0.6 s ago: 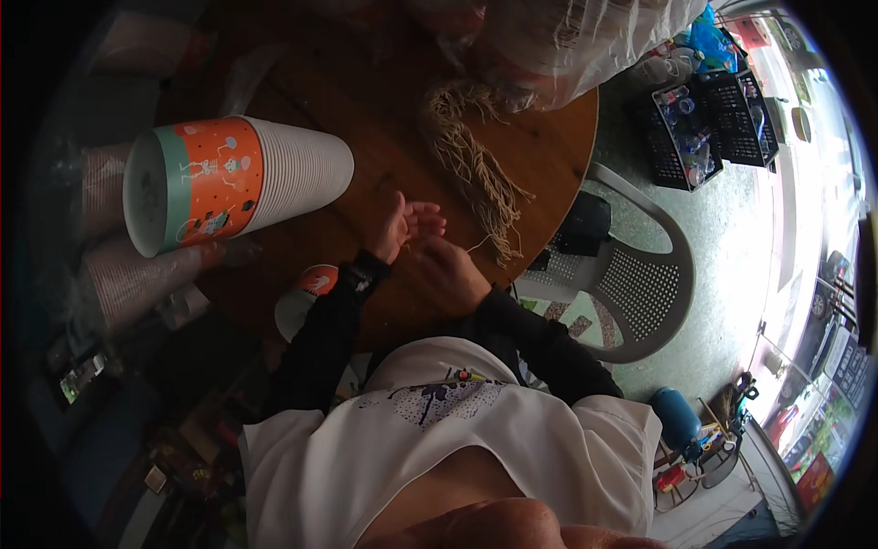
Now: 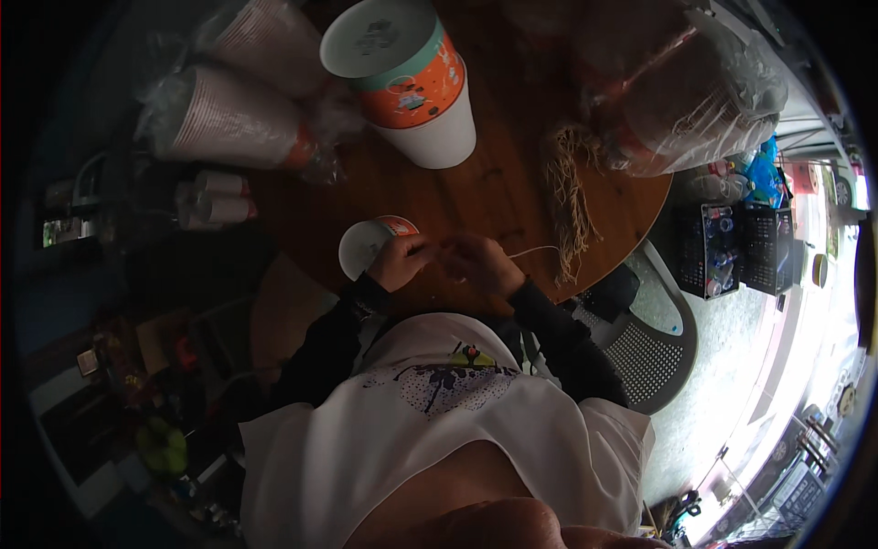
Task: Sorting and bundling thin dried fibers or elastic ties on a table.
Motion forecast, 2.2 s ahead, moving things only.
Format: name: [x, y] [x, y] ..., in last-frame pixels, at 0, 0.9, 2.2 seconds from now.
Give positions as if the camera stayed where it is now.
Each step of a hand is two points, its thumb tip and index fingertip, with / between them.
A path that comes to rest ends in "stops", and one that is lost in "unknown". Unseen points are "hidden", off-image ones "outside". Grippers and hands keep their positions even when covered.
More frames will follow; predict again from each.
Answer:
single thin tan string: [524, 253] [495, 149] hidden
single orange and green paper tub: [370, 247] [408, 241] [422, 220]
left hand: [437, 250]/[437, 259] [380, 237]/[379, 233] [386, 277]/[388, 272]
right hand: [452, 256]/[444, 249] [507, 79]/[504, 72] [418, 25]/[429, 28]

